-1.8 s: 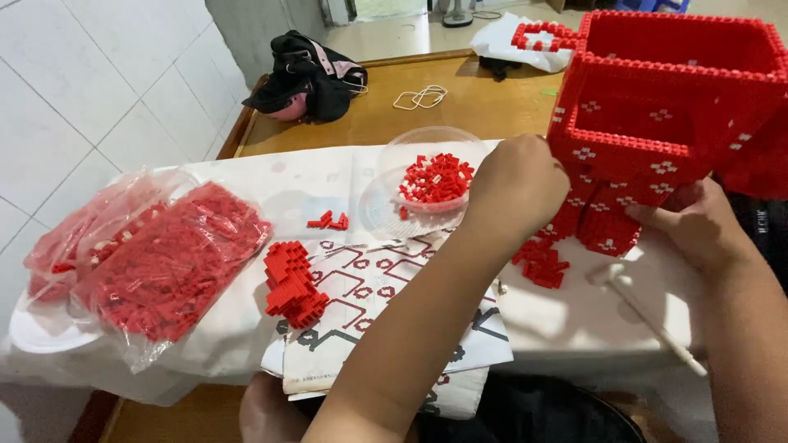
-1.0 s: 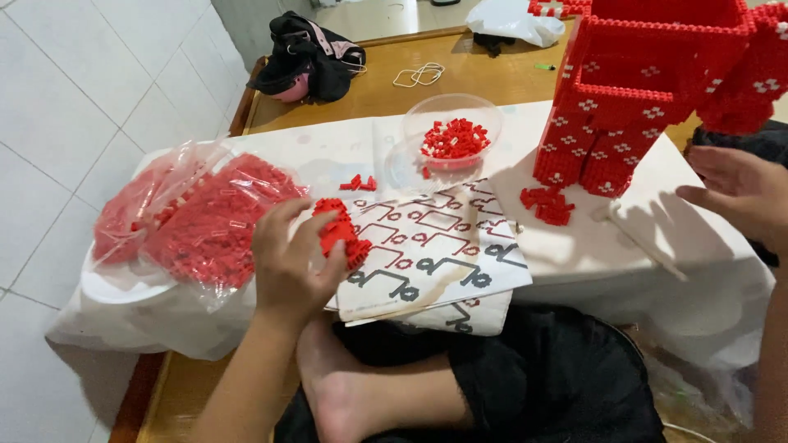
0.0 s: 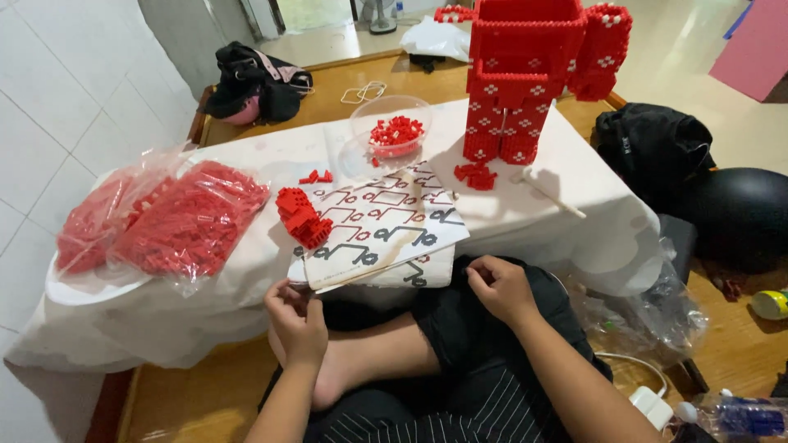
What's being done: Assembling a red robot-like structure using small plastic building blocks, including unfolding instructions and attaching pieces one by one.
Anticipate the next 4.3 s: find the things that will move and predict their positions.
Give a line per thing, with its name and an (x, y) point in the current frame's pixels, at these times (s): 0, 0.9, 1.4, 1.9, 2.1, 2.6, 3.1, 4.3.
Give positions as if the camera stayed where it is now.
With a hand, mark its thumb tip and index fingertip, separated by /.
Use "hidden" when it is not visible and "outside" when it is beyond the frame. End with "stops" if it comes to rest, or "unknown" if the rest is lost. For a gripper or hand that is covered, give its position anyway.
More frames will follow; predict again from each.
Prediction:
small red block assembly: (303, 218) (303, 218) (303, 218) (303, 218) (303, 218) (303, 218) (281, 191) (269, 186)
small stained instruction sheet: (379, 229) (379, 229) (379, 229) (379, 229) (379, 229) (379, 229) (401, 197) (428, 190)
large fold-out instruction sheet: (412, 273) (412, 273) (412, 273) (412, 273) (412, 273) (412, 273) (412, 273) (382, 255)
left hand: (313, 301)/(288, 281) (319, 301)/(300, 294) (329, 336)/(312, 334) (315, 307)/(311, 309) (325, 304)/(332, 303) (339, 238)/(323, 209) (297, 219)/(292, 201) (313, 280)/(310, 266)
right hand: (473, 275)/(473, 274) (466, 257)/(468, 262) (454, 276)/(462, 281) (482, 250)/(473, 262) (487, 242)/(474, 259) (458, 200)/(487, 212) (460, 212)/(471, 222) (492, 210)/(506, 202)

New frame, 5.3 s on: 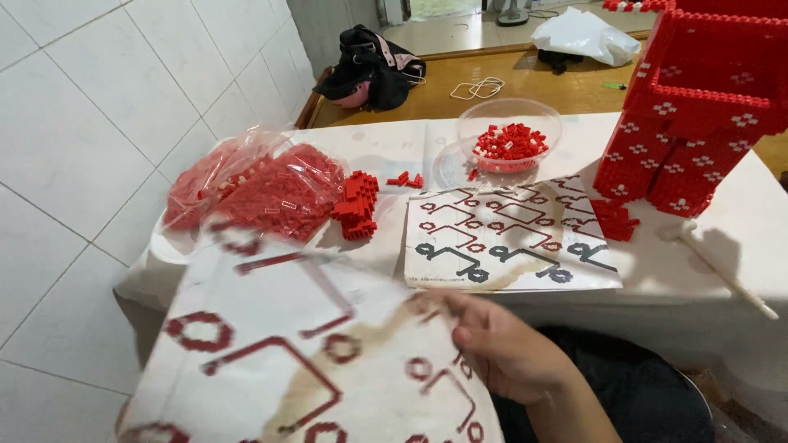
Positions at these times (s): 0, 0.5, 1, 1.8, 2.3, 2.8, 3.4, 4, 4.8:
large fold-out instruction sheet: (320, 357) (413, 340) (416, 324) (465, 368) (308, 296) (372, 291) (380, 300) (352, 284) (231, 312)
right hand: (461, 318)/(421, 291) (524, 288)/(536, 281) (537, 278)/(546, 253) (503, 348)/(507, 331) outside/(735, 435) outside/(497, 421) (516, 435)/(542, 430) (498, 397)/(473, 377) (412, 357)/(405, 336)

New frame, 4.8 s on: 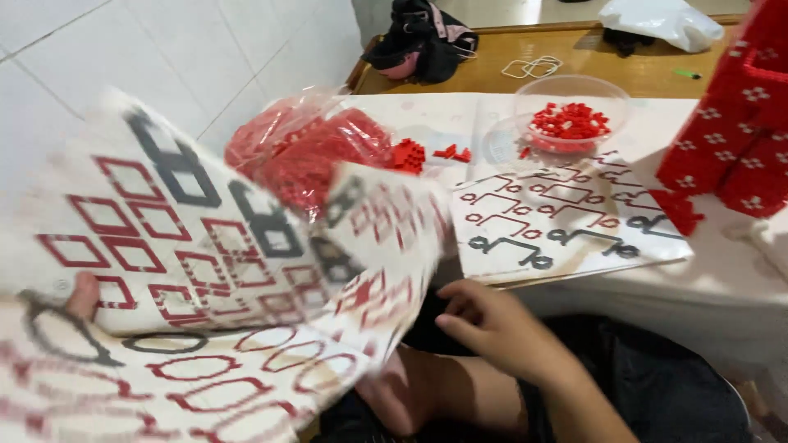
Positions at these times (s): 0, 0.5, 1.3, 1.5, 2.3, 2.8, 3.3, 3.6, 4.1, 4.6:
large fold-out instruction sheet: (256, 261) (189, 270) (420, 276) (446, 290) (503, 257) (380, 260) (379, 342) (375, 315) (365, 310) (430, 303)
right hand: (449, 323)/(442, 302) (424, 325)/(416, 311) (681, 263)/(702, 260) (670, 239)/(690, 230) outside outside (596, 348)/(614, 308) (439, 250)/(485, 242) (438, 246)/(458, 239) (574, 231)/(576, 222)

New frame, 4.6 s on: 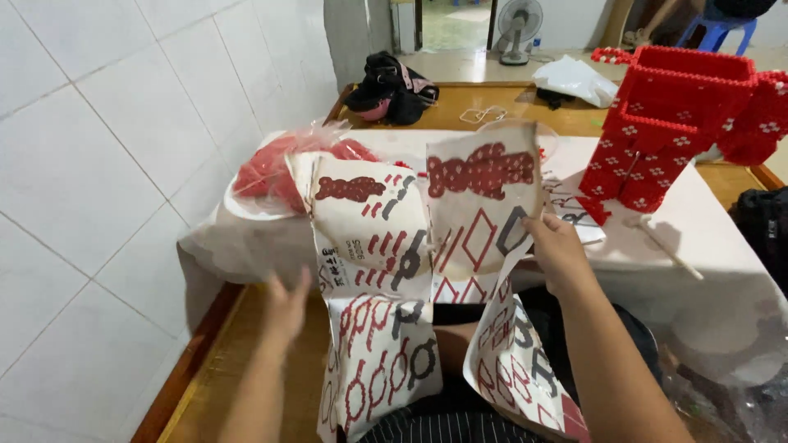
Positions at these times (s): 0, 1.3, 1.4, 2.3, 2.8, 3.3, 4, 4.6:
large fold-out instruction sheet: (425, 283) (464, 262) (464, 263) (500, 303) (487, 275) (474, 263) (457, 271) (459, 272)
left hand: (308, 262)/(272, 264) (456, 389)/(461, 369) (476, 403)/(480, 374) (402, 237)/(421, 196) (413, 221)/(415, 168) (383, 211)/(380, 168) (358, 215)/(347, 163) (370, 246)/(365, 190)
right hand: (525, 219)/(527, 217) (603, 232)/(575, 227) (604, 231)/(577, 224) (770, 357)/(681, 255) (636, 306)/(624, 286) (659, 260)/(617, 264) (665, 270)/(618, 280) (643, 269)/(598, 267)

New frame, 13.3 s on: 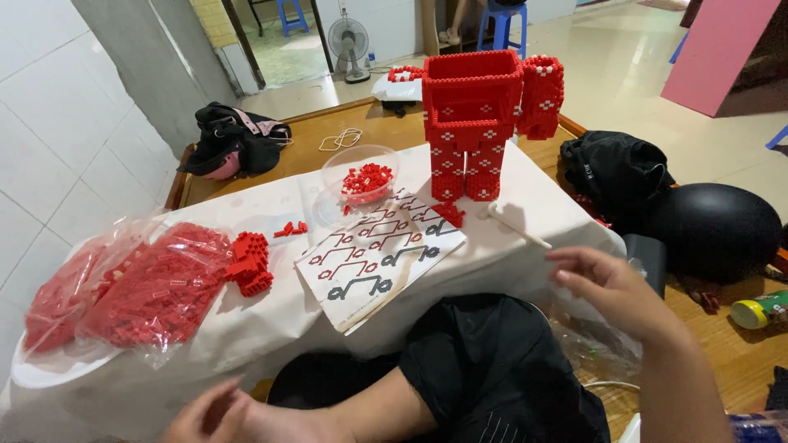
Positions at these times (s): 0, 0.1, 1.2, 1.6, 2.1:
left hand: (255, 394)/(246, 373) (268, 359)/(264, 340) (320, 264)/(324, 262) stops
right hand: (562, 278)/(547, 254) (565, 242)/(562, 215) (522, 101)/(541, 68) (523, 103)/(545, 67) (538, 105)/(525, 50)

